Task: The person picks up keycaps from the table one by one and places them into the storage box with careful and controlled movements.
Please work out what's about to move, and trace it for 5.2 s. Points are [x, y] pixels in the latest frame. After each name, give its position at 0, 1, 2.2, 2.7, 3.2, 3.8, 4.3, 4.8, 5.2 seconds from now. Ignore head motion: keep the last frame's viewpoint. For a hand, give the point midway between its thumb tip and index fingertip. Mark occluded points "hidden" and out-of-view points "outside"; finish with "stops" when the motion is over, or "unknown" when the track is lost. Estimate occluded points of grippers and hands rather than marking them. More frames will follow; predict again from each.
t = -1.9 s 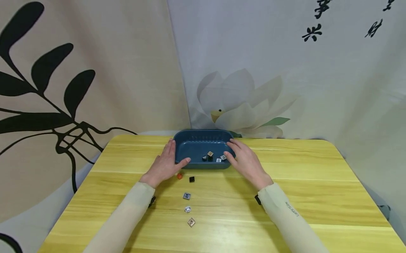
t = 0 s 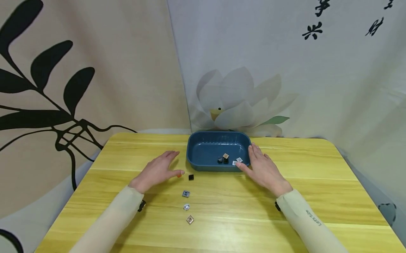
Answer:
red keycap: [179, 175] [179, 171] [199, 152] [207, 152] [208, 153] stops
left hand: [178, 162] [178, 173] [198, 154] [206, 153] [209, 157] [198, 151] [193, 176] [190, 197] [186, 202]

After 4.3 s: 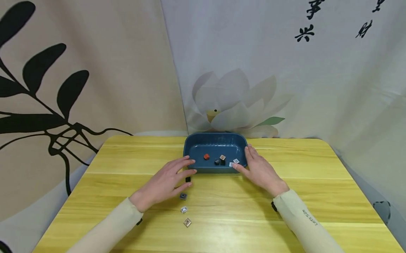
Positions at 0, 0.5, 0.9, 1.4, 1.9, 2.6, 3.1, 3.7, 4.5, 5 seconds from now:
gray keycap: [183, 196] [183, 196] [182, 196] hidden hidden [198, 162] [201, 157] [203, 159] stops
left hand: [190, 178] [187, 199] [183, 205] [176, 199] [182, 195] [198, 164] [200, 156] [201, 156] [203, 151] [208, 158]

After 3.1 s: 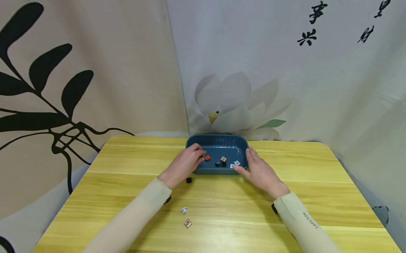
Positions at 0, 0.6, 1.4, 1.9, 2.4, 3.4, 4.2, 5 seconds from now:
left hand: [201, 157] [202, 157] [204, 152] [209, 159] [204, 181] [186, 213] [183, 212] [187, 195]

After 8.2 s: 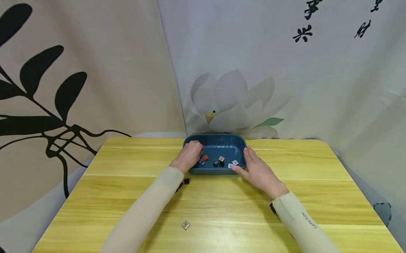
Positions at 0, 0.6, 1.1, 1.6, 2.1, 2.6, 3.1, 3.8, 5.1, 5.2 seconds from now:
pinkish keycap: [186, 225] [186, 225] [186, 225] [186, 225] [186, 225] [186, 225] hidden hidden [209, 182] [211, 176]
left hand: [198, 152] [201, 150] [199, 157] [199, 178] [197, 203] [195, 226] [188, 232] [185, 231] [202, 187] [205, 181]

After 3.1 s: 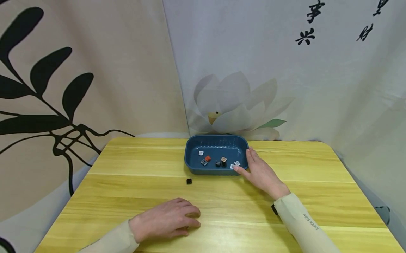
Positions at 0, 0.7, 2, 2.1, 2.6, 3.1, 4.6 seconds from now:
pinkish keycap: hidden hidden [211, 181] [214, 176] [218, 159] hidden hidden
left hand: [191, 231] [187, 230] [205, 186] [208, 180] [215, 163] [217, 157] [217, 154]

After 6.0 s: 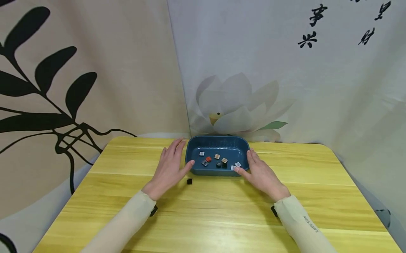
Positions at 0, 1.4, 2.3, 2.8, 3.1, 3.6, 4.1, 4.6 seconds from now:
black keycap: [190, 181] [190, 181] [189, 186] hidden hidden hidden hidden [212, 159]
left hand: [186, 151] [190, 184] [187, 189] [193, 183] [196, 176] [202, 161] [207, 159] [210, 159]

